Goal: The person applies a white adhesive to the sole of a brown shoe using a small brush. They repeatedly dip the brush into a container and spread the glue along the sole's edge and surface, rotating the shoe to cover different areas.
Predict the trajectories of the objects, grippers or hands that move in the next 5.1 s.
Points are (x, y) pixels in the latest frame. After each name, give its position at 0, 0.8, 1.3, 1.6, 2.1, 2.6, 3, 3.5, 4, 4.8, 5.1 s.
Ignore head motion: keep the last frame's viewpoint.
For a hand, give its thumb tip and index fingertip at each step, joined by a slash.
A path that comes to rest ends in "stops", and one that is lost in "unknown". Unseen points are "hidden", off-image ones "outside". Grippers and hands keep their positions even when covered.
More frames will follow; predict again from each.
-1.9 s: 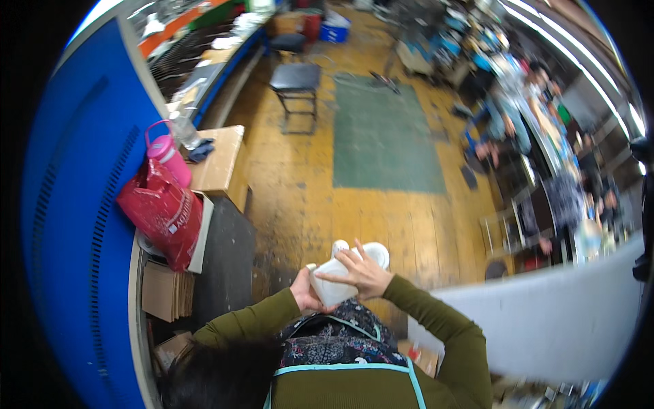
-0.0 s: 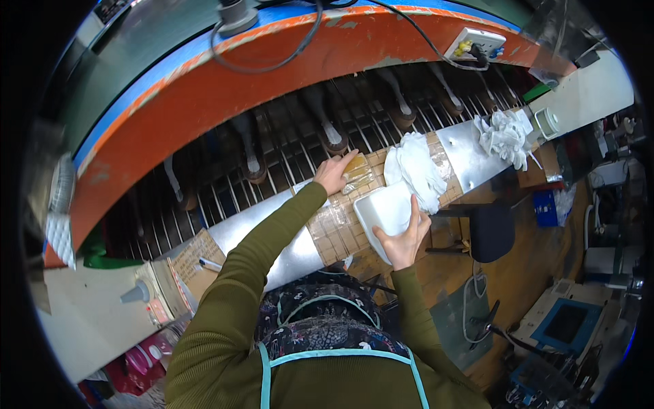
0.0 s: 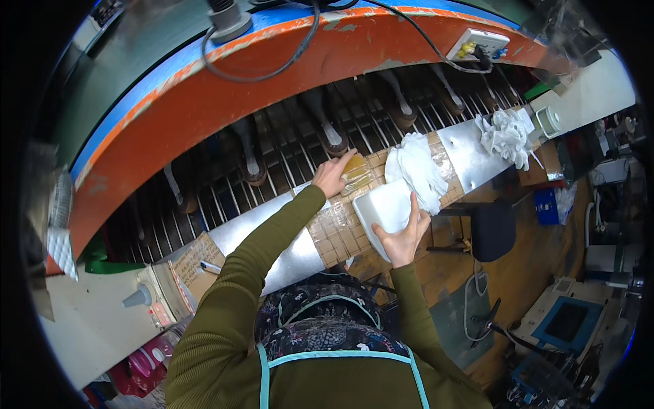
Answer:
white plastic glue container: (387, 216) (375, 177) (381, 179) stops
yellow rubber block: (355, 171) (327, 149) (469, 158) (461, 150) stops
black square stool: hidden hidden hidden hidden (404, 325) (388, 321) (373, 291) hidden hidden hidden hidden
white brush with dark bristles: (211, 268) (211, 268) (211, 268) (211, 268) (211, 268) (211, 268) (211, 268) (219, 263) (222, 234) (209, 256) (213, 256)
left hand: (343, 178)/(354, 149) (316, 156)/(304, 123) (425, 234)/(430, 217) (347, 267)/(344, 256) (292, 267)/(301, 218) (297, 262)/(309, 216) (306, 265)/(300, 221) (246, 281)/(220, 279) (248, 285)/(221, 283) (237, 279)/(207, 278) (237, 277)/(209, 276)
right hand: (379, 227)/(416, 193) (375, 183)/(408, 160) (477, 163)/(479, 163) (466, 155)/(479, 154) (366, 308)/(372, 305) (365, 303)/(372, 298) (354, 276)/(360, 266) (247, 268)/(246, 258) (245, 235)/(250, 240) (231, 264)/(234, 248) (233, 263)/(229, 254)

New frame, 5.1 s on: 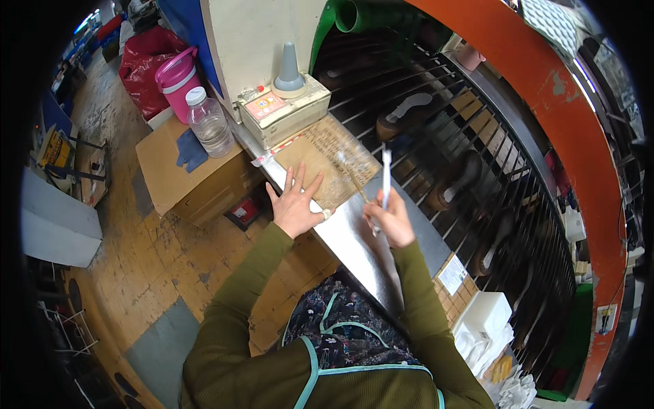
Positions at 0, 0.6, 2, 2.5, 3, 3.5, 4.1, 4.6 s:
white brush with dark bristles: (386, 182) (466, 188) (491, 373) (484, 383) (466, 355) (466, 351) (467, 363) (467, 363)
thin wooden brush with white tip: (355, 181) (347, 147) (323, 147) stops
brown shoe on teal last: (457, 179) (462, 176) (402, 296) (414, 283) (449, 284) (431, 229) (454, 242) (446, 238)
left hand: (327, 212)/(316, 174) (327, 159)/(323, 155) (389, 299)/(394, 280) (404, 283)/(408, 260) (385, 284)/(450, 268) (436, 264)/(433, 211) (451, 281)/(466, 226) (453, 278)/(463, 239)
right hand: (365, 207)/(375, 200) (432, 189)/(449, 200) (477, 373)/(476, 376) (490, 394)/(483, 388) (460, 363)/(464, 361) (464, 360)/(468, 358) (404, 336)/(421, 324) (442, 354)/(455, 352)

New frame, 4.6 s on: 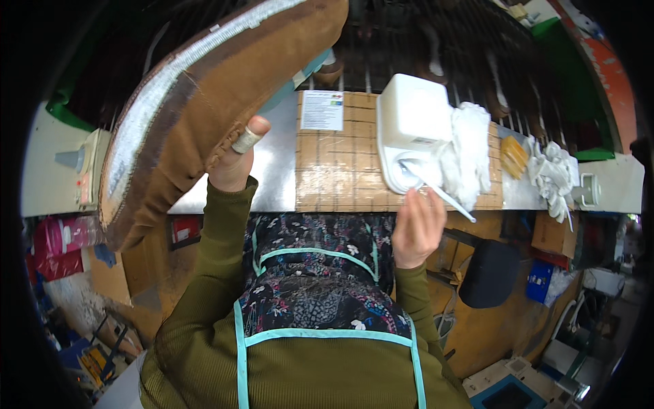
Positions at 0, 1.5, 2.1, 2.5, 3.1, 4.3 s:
white brush with dark bristles: (439, 192) (429, 167) (382, 81) (391, 63) (387, 126) (379, 157)
brown shoe on teal last: (209, 107) (344, 125) (340, 140) (338, 134) (346, 124) (342, 127)
left hand: (252, 131)/(230, 86) (331, 112)/(309, 76) (310, 133)/(308, 113) (316, 132)/(308, 118) (335, 117)/(317, 104) (343, 111)/(322, 72)
right hand: (392, 203)/(404, 191) (435, 185)/(450, 172) (394, 108)/(398, 91) (409, 84)/(416, 66) (402, 139)/(408, 122) (391, 180)/(390, 169)

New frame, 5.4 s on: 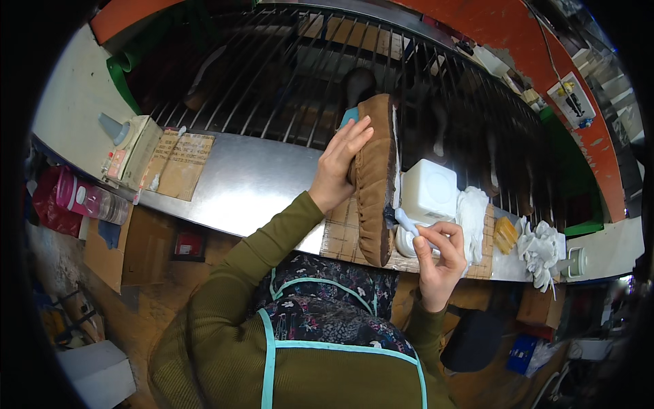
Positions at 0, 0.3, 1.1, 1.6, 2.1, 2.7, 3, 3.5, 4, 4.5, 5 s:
white brush with dark bristles: (406, 223) (416, 231) (416, 175) (398, 165) (435, 252) (432, 250) (428, 260) (415, 198) (424, 140) (428, 155) (428, 173)
brown shoe on teal last: (376, 179) (383, 175) (390, 172) (380, 205) (349, 206) (324, 182) (344, 192) (387, 193) (381, 193) (381, 193) (383, 202)
left hand: (370, 171)/(374, 131) (376, 163)/(379, 121) (375, 214)/(390, 154) (356, 273)/(384, 237) (310, 220)/(345, 198) (290, 138)/(346, 152) (316, 160)/(350, 165) (368, 202)/(381, 172) (369, 217)/(377, 171) (377, 197)/(388, 164) (380, 183)/(391, 168)
right hand: (415, 237)/(420, 226) (422, 244)/(428, 233) (422, 187)/(428, 172) (407, 166)/(412, 149) (443, 259)/(445, 254) (440, 254)/(439, 260) (434, 264)/(431, 265) (425, 214)/(432, 205) (437, 162)/(443, 153) (440, 167)/(448, 156) (440, 182)/(449, 170)

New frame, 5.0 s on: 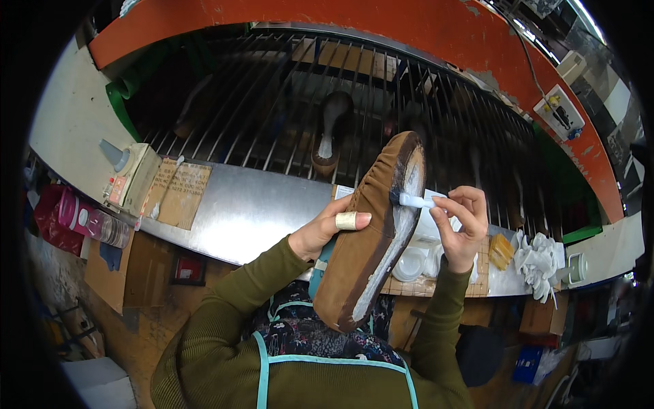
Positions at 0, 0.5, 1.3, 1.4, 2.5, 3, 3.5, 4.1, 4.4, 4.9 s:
white brush with dark bristles: (416, 201) (406, 225) (406, 230) (405, 231) (377, 265) (377, 230) (378, 238) (379, 268) (381, 272) (382, 259)
brown shoe on teal last: (372, 232) (368, 231) (366, 240) (365, 240) (345, 217) (347, 218) (348, 209) (344, 205) (345, 213) (344, 224)
left hand: (368, 216)/(381, 198) (360, 207)/(377, 198) (361, 219)/(377, 206) (360, 218)/(376, 205) (331, 205)/(336, 179) (338, 216)/(340, 185) (340, 203)/(344, 176) (341, 182)/(347, 161) (341, 174)/(350, 167) (347, 177)/(363, 189)
right hand: (428, 210)/(436, 198) (424, 229)/(431, 217) (422, 240)/(430, 228) (421, 240)/(429, 229) (385, 280)/(388, 272) (389, 248)/(395, 240) (390, 251)/(395, 242) (389, 277)/(394, 268) (391, 280)/(397, 271) (394, 265)/(398, 254)

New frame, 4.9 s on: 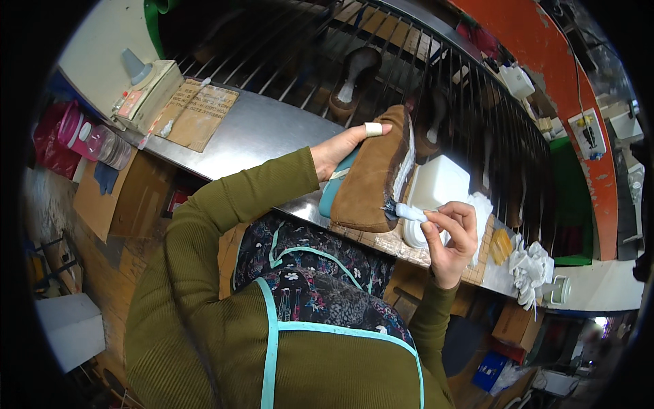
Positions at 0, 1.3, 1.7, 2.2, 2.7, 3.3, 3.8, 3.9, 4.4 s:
white brush with dark bristles: (410, 213) (327, 206) (358, 204) (347, 222) (426, 92) (396, 162) (368, 118) (341, 93) (354, 68)
brown shoe on teal last: (374, 172) (323, 232) (323, 227) (340, 138) (361, 141) (291, 80) (273, 58) (256, 49) (277, 37)
brown shoe with white sole strip: (354, 84) (354, 84) (354, 84) (354, 84) (354, 84) (354, 84) (354, 84) (354, 84) (346, 73)
left hand: (389, 126)/(399, 143) (339, 238)/(367, 245) (337, 204)/(367, 231) (306, 104)/(354, 114) (321, 123)/(356, 122) (271, 68)/(291, 64) (248, 65)/(255, 63) (230, 57)/(239, 55) (277, 76)/(268, 81)
right hand: (420, 222)/(427, 211) (339, 196)/(330, 180) (377, 185)/(370, 167) (362, 230)/(369, 219) (439, 116)/(446, 111) (398, 170)/(384, 175) (351, 124)/(356, 138) (323, 106)/(339, 116) (329, 88)/(355, 87)

